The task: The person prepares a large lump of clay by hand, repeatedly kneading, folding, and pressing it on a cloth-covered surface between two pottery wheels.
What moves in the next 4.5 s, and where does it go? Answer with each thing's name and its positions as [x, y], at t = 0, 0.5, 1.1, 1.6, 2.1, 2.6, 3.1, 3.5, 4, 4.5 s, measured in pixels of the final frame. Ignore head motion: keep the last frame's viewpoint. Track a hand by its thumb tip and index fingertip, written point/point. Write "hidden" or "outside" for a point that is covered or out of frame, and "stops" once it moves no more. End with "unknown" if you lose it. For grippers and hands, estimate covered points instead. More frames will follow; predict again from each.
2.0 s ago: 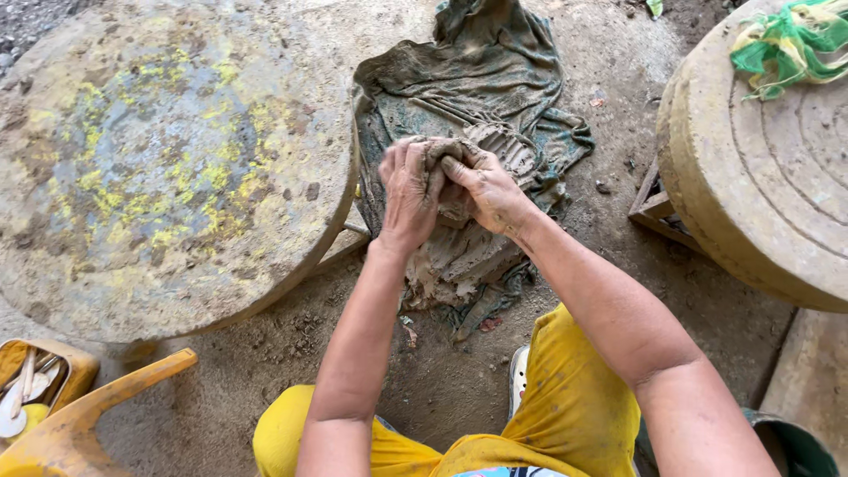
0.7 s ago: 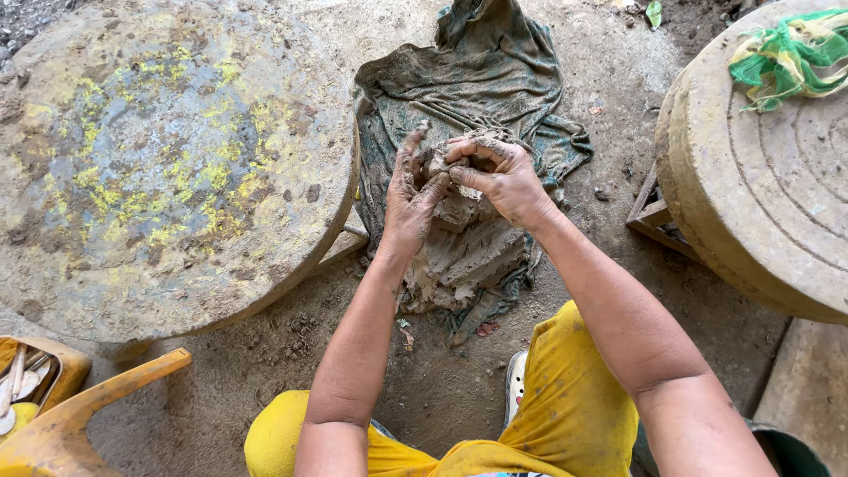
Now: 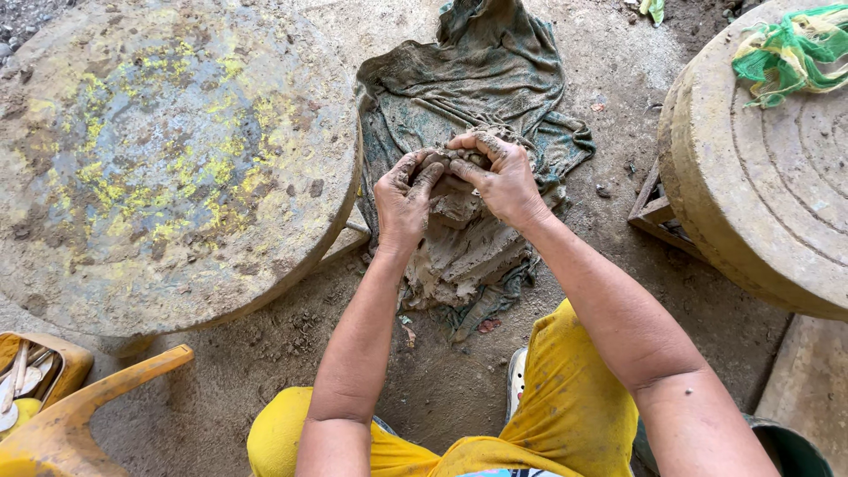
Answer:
small lump of wet clay: [444, 163] [438, 159] [457, 164] [454, 157] [450, 156] [453, 151] [461, 146] [451, 153] [452, 148] [439, 158]
left hand: [438, 170]/[433, 151] [449, 173]/[423, 139] [462, 189]/[445, 147] [460, 186]/[442, 140] [448, 177]/[439, 149] [439, 174]/[435, 142] [463, 178]/[424, 123] [444, 169]/[433, 144] [446, 176]/[405, 118] [440, 177]/[429, 147]
right hand: [454, 164]/[449, 148] [463, 163]/[445, 140] [458, 191]/[448, 133] [461, 178]/[450, 137] [452, 166]/[450, 147] [456, 165]/[453, 138] [468, 151]/[474, 123] [447, 169]/[449, 129] [448, 178]/[456, 100] [448, 164]/[445, 141]

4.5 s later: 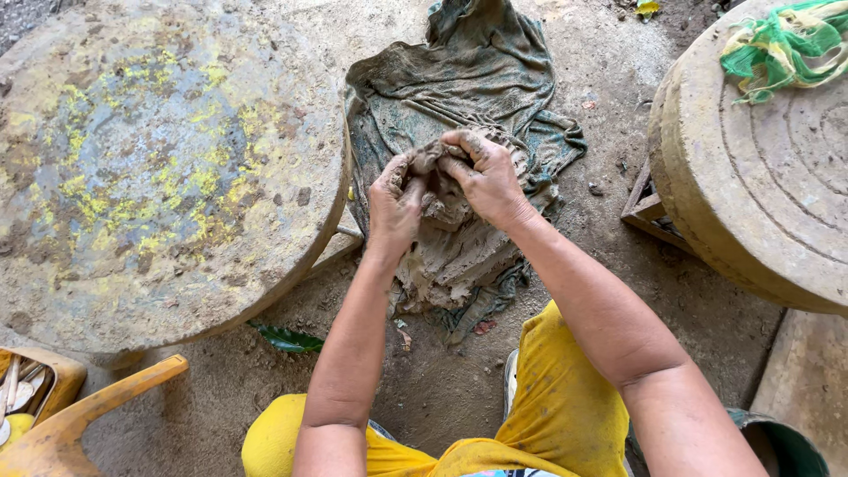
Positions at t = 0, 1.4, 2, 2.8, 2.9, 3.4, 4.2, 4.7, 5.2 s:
small lump of wet clay: [432, 159] [450, 139] [442, 159] [442, 156] [441, 155] [449, 149] [444, 154] [423, 158] [423, 167]
left hand: [433, 179]/[422, 148] [454, 185]/[446, 146] [443, 180]/[422, 140] [439, 185]/[422, 137] [434, 178]/[422, 141] [453, 182]/[419, 129] [453, 198]/[419, 126] [426, 168]/[418, 139] [396, 156]/[422, 148]
right hand: [441, 165]/[437, 142] [451, 140]/[451, 114] [444, 175]/[437, 138] [443, 172]/[439, 147] [441, 169]/[437, 145] [454, 159]/[451, 107] [446, 172]/[442, 129] [439, 167]/[434, 146] [440, 181]/[422, 160]

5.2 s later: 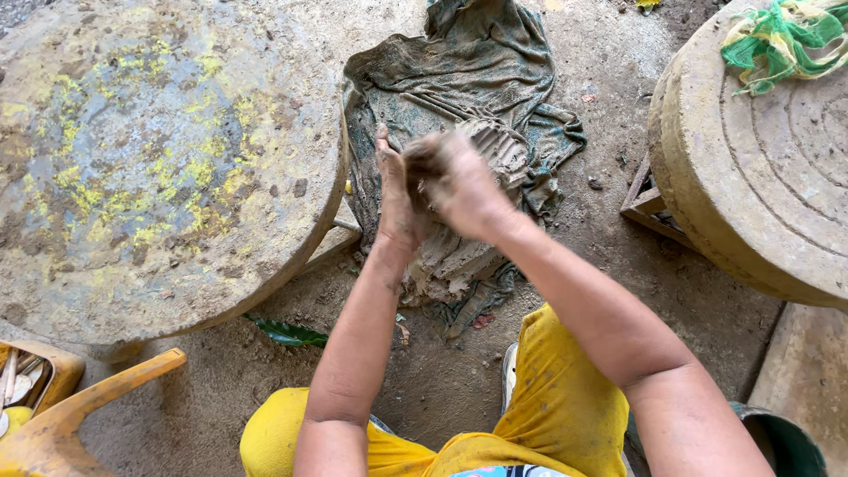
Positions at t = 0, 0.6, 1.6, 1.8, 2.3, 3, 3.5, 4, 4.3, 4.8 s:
small lump of wet clay: [424, 166] [438, 176] [436, 190] [423, 185] [449, 165] [456, 162] [458, 163] [529, 74] [445, 181] [452, 174]
left hand: [397, 154]/[423, 146] [408, 165]/[411, 136] [407, 162]/[445, 144] [419, 166]/[433, 180] [444, 186]/[440, 115] [454, 179]/[432, 126] [455, 189]/[436, 130] [431, 175]/[375, 115] [432, 190]/[402, 155] [443, 192]/[428, 170]
right hand: [441, 179]/[423, 159] [442, 148]/[434, 149] [432, 176]/[446, 104] [440, 153]/[439, 107] [448, 189]/[436, 155] [481, 126]/[455, 165] [483, 115]/[440, 144] [497, 133]/[505, 90] [466, 223]/[472, 213] [465, 170]/[467, 161]

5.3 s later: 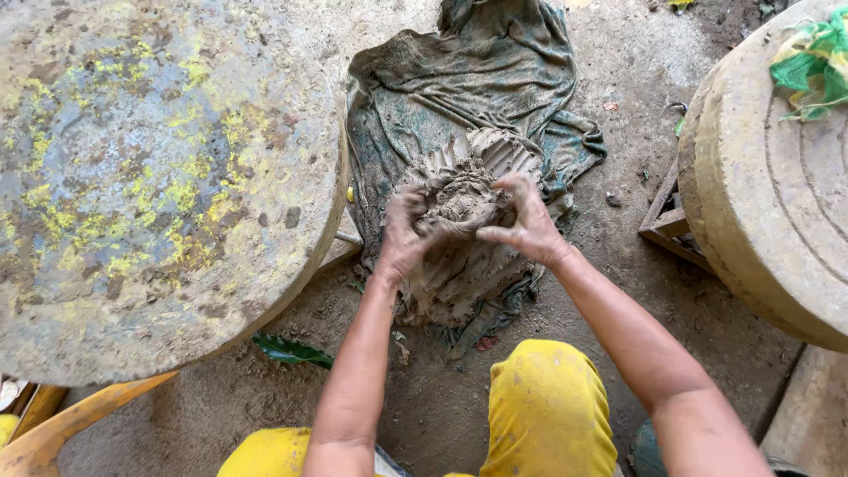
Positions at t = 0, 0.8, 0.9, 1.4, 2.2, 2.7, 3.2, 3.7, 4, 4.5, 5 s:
small lump of wet clay: [462, 204] [453, 186] [452, 193] [454, 215] [451, 232] [451, 230] [458, 212] [445, 220] [463, 213] [449, 207] [447, 219]
left hand: [453, 241]/[416, 190] [420, 203]/[419, 182] [425, 212]/[420, 188] [432, 237]/[437, 192] [438, 252]/[414, 211] [409, 232]/[400, 216] [391, 228]/[397, 225] [427, 252]/[400, 212] [456, 236]/[429, 197] [414, 222]/[428, 173] [459, 249]/[405, 226]
right hand: [474, 247]/[482, 187] [482, 187]/[476, 182] [482, 202]/[477, 183] [462, 234]/[457, 187] [480, 250]/[471, 207] [474, 244]/[468, 205] [471, 236]/[489, 180] [475, 257]/[460, 254] [506, 184]/[490, 137] [472, 215]/[463, 206] [473, 213]/[463, 189]

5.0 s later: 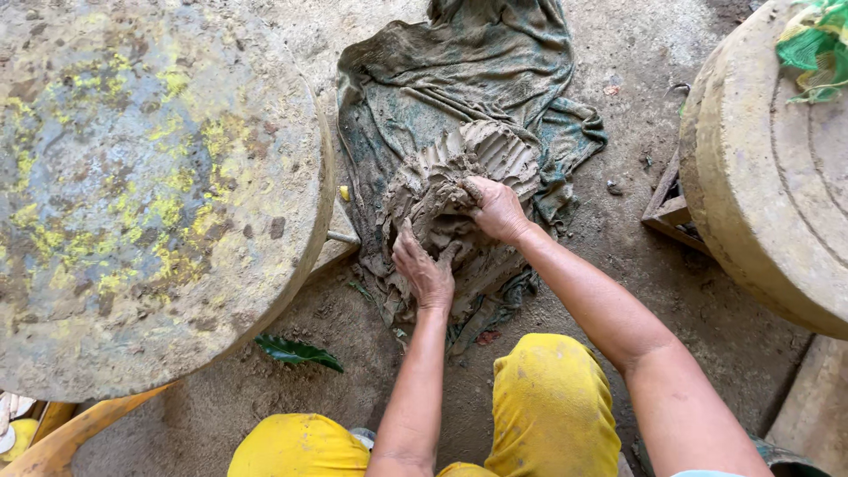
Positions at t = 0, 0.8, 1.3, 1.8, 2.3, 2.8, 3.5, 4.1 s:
small lump of wet clay: [444, 212] [473, 275] [458, 218] [447, 238] [445, 196] [443, 198] [440, 201] [448, 203]
left hand: [458, 242]/[401, 222] [461, 272]/[438, 260] [450, 249]/[454, 216] [462, 266]/[426, 217] [428, 199]/[407, 183] [416, 196]/[408, 197] [423, 197]/[405, 178] [423, 191]/[401, 169]
right hand: [470, 206]/[460, 181] [494, 271]/[502, 255] [508, 229]/[519, 218] [470, 255]/[465, 207] [475, 195]/[461, 189] [458, 237]/[458, 221] [456, 240]/[458, 230] [577, 149]/[571, 134]

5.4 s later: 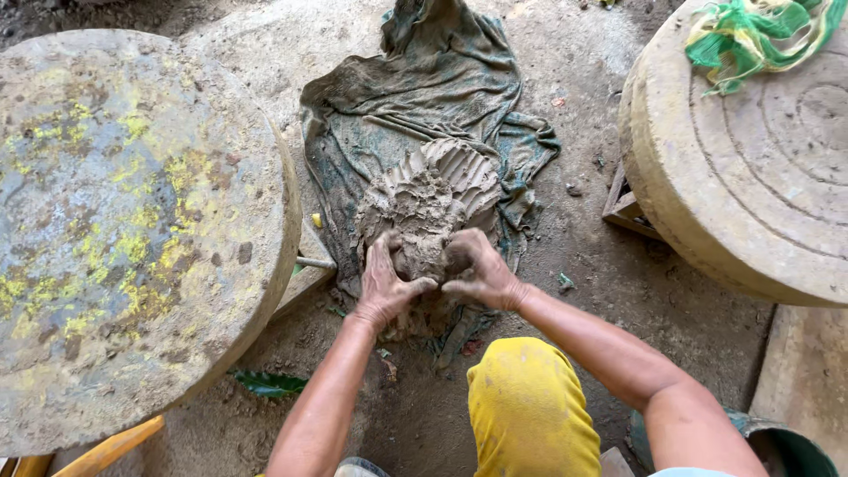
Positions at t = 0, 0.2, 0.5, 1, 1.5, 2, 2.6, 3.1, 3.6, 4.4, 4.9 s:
small lump of wet clay: [423, 254] [434, 244] [428, 212] [435, 247] [431, 216] [429, 218] [428, 218] [438, 223] [434, 218] [413, 214] [427, 271]
left hand: [442, 284]/[398, 227] [429, 271]/[414, 219] [392, 219]/[402, 196] [426, 271]/[416, 218] [402, 216]/[406, 200] [413, 208]/[406, 210] [415, 210]/[404, 209] [416, 211]/[404, 212] [431, 226]/[395, 210] [431, 225]/[386, 216] [437, 271]/[405, 262]
right hand: [444, 286]/[450, 238] [452, 267]/[440, 215] [453, 216]/[445, 200] [450, 275]/[437, 227] [454, 216]/[440, 192] [449, 237]/[449, 226] [457, 236]/[442, 231] [476, 277]/[465, 278] [464, 134]/[470, 97] [424, 203]/[432, 179] [459, 277]/[462, 251]

